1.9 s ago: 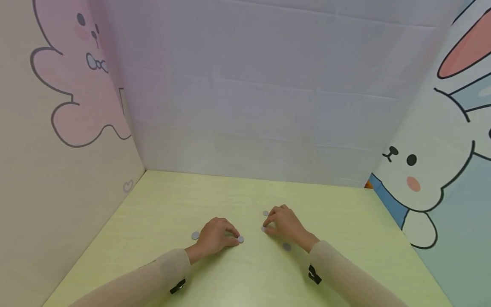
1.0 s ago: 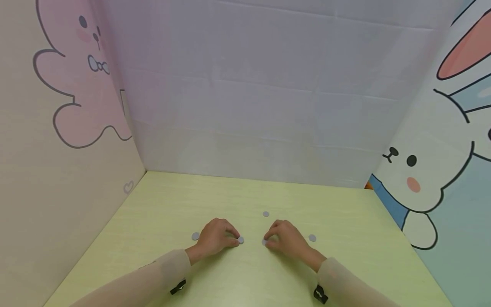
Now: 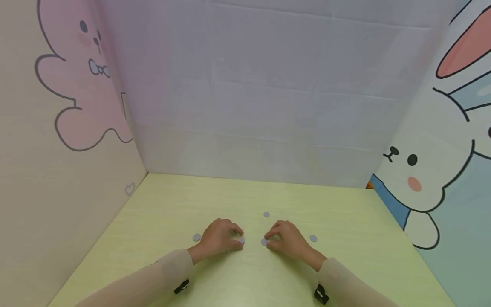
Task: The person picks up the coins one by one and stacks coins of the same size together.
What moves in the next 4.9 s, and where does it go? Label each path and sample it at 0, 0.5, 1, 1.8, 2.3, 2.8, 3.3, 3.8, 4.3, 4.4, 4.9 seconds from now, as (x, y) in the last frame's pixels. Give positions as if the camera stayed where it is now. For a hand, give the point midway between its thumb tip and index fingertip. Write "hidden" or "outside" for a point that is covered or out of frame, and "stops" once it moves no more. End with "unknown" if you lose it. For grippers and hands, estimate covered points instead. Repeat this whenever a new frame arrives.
small silver coin: (266, 215) (266, 215) (266, 215) (266, 215) (266, 215) (266, 215) (267, 214) (270, 222) (269, 237) (268, 238) (266, 242)
left hand: (242, 242) (255, 242) (262, 244) stops
right hand: (264, 242) (265, 243) (265, 243) (271, 232) (270, 215) (266, 215) (265, 215) (269, 222) (268, 236) (267, 238) (265, 242)

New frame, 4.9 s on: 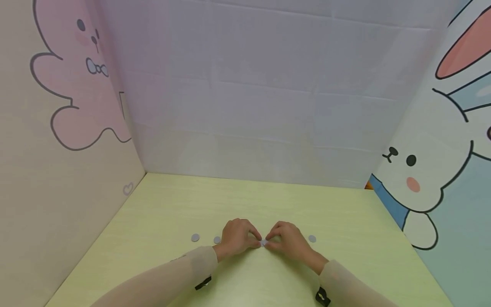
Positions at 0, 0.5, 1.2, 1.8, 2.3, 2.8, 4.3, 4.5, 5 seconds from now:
right hand: (264, 243) (261, 243) (264, 243) (263, 244) (277, 239) (284, 248) (289, 245) stops

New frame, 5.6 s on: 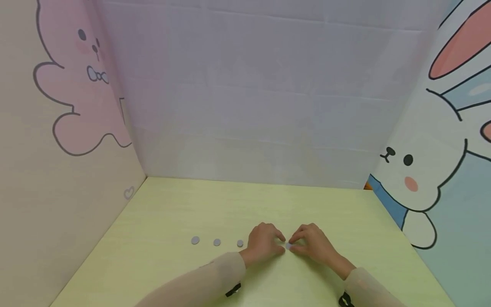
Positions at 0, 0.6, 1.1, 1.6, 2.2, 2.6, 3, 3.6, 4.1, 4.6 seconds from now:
medium silver coin: hidden hidden hidden (312, 240) (310, 240) (307, 241) (295, 245) (289, 245) stops
right hand: (288, 246) (288, 246) (301, 236) (311, 239) (309, 240) (306, 242) (295, 246) (289, 247) stops

